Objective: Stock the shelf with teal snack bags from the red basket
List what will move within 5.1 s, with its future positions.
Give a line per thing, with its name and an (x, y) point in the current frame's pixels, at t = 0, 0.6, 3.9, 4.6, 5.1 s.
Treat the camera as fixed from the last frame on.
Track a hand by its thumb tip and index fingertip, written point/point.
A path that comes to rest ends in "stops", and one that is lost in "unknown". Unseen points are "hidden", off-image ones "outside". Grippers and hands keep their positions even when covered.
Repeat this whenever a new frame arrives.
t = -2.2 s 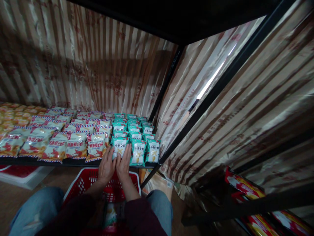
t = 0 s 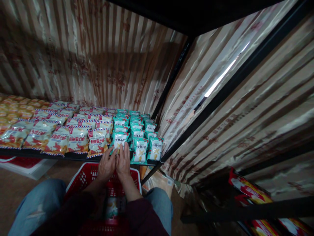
teal snack bag: (113, 209) (113, 209) (102, 201) (100, 230) (95, 235)
left hand: (114, 157)/(118, 149) (113, 161)/(118, 151) (101, 197)/(95, 182) (102, 196)/(104, 188) (94, 197)/(98, 192)
right hand: (119, 154)/(121, 144) (125, 162)/(128, 151) (110, 190)/(113, 184) (115, 196)/(112, 190) (108, 210)/(107, 199)

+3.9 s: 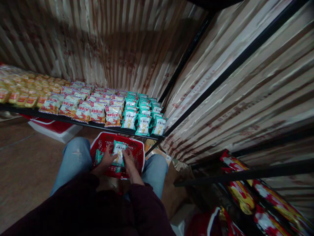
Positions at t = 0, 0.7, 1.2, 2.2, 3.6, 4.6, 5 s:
teal snack bag: (119, 153) (122, 159) (118, 163) (124, 157) (117, 160) (127, 158) (129, 158)
left hand: (117, 154)/(111, 145) (121, 147)/(120, 145) (114, 149)/(115, 148) (126, 158)/(125, 152) (117, 158)/(120, 156) (123, 159)/(120, 154) (125, 158)/(123, 154)
right hand: (124, 150)/(125, 148) (129, 147)/(126, 146) (124, 155)/(123, 151) (130, 153)/(129, 146) (127, 159)/(125, 155) (128, 159)/(128, 154) (130, 159)/(128, 154)

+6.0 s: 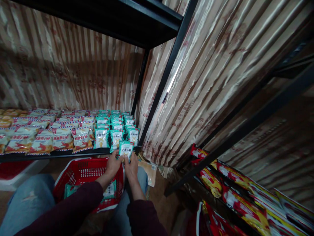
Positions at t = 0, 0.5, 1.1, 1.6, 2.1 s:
teal snack bag: (126, 152) (133, 142) (133, 141) (133, 137) (133, 136)
left hand: (123, 155)/(121, 152) (130, 145)/(127, 141) (131, 143)/(128, 141) (130, 142)/(129, 139) (131, 141)/(130, 137)
right hand: (127, 156)/(130, 151) (132, 152)/(136, 145) (131, 150)/(136, 142) (131, 145)/(135, 138) (132, 144)/(135, 138)

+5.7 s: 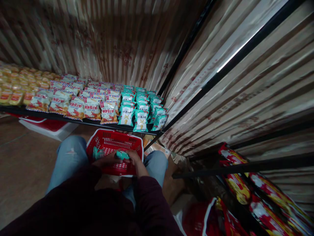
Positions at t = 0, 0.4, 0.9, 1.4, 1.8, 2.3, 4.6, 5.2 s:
teal snack bag: (122, 155) (116, 154) (117, 155) (124, 153) (108, 156) (111, 163) (124, 156) (124, 150)
left hand: (121, 161)/(122, 153) (118, 149)/(117, 145) (118, 142)/(119, 142) (117, 161)/(116, 152) (113, 155)/(110, 151) (109, 155)/(113, 154) (123, 150)/(121, 149) (121, 144)/(121, 145)
right hand: (124, 151)/(124, 152) (126, 148)/(122, 147) (121, 154)/(120, 148) (122, 157)/(126, 149) (111, 166)/(114, 154) (120, 157)/(118, 155) (131, 153)/(129, 149) (128, 152)/(128, 147)

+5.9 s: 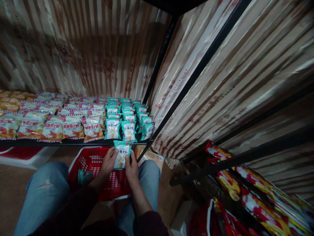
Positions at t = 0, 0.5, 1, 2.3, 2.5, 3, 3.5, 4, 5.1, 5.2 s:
teal snack bag: (122, 155) (125, 153) (127, 149) (143, 137) (147, 137) (147, 136) (146, 135) (147, 134) (145, 132) (145, 131)
left hand: (119, 149)/(118, 148) (123, 147)/(121, 148) (127, 147)/(123, 143) (142, 140)/(137, 133) (146, 140)/(141, 133) (146, 134)/(143, 134) (145, 134)/(142, 133) (143, 128)/(142, 127) (142, 126)/(141, 123) (143, 125)/(141, 120)
right hand: (127, 156)/(127, 150) (130, 154)/(131, 149) (133, 150)/(133, 145) (147, 142)/(153, 136) (148, 144)/(154, 138) (145, 142)/(153, 136) (144, 139)/(153, 133) (143, 137)/(153, 132) (141, 134)/(151, 128) (141, 134)/(151, 128)

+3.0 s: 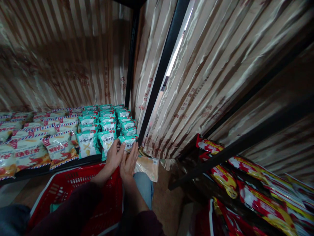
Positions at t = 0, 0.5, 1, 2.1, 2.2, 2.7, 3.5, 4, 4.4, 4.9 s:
teal snack bag: (128, 145) (126, 144) (128, 142) (126, 140) (125, 139) (129, 140) (128, 137) (128, 137) (129, 136) (130, 139)
left hand: (125, 144)/(123, 143) (124, 143)/(122, 143) (121, 136)/(122, 135) (121, 134)/(121, 130) (121, 133)/(119, 127) (121, 128)/(124, 128) (121, 127)/(123, 128) (127, 133)/(126, 132) (126, 132)/(125, 132) (128, 133)/(127, 132)
right hand: (126, 152)/(135, 143) (125, 149)/(135, 140) (124, 146)/(135, 138) (121, 144)/(132, 135) (122, 143)/(132, 134) (125, 142)/(136, 135) (125, 139)/(134, 132) (125, 142)/(135, 133) (122, 152)/(124, 142) (127, 156)/(132, 147)

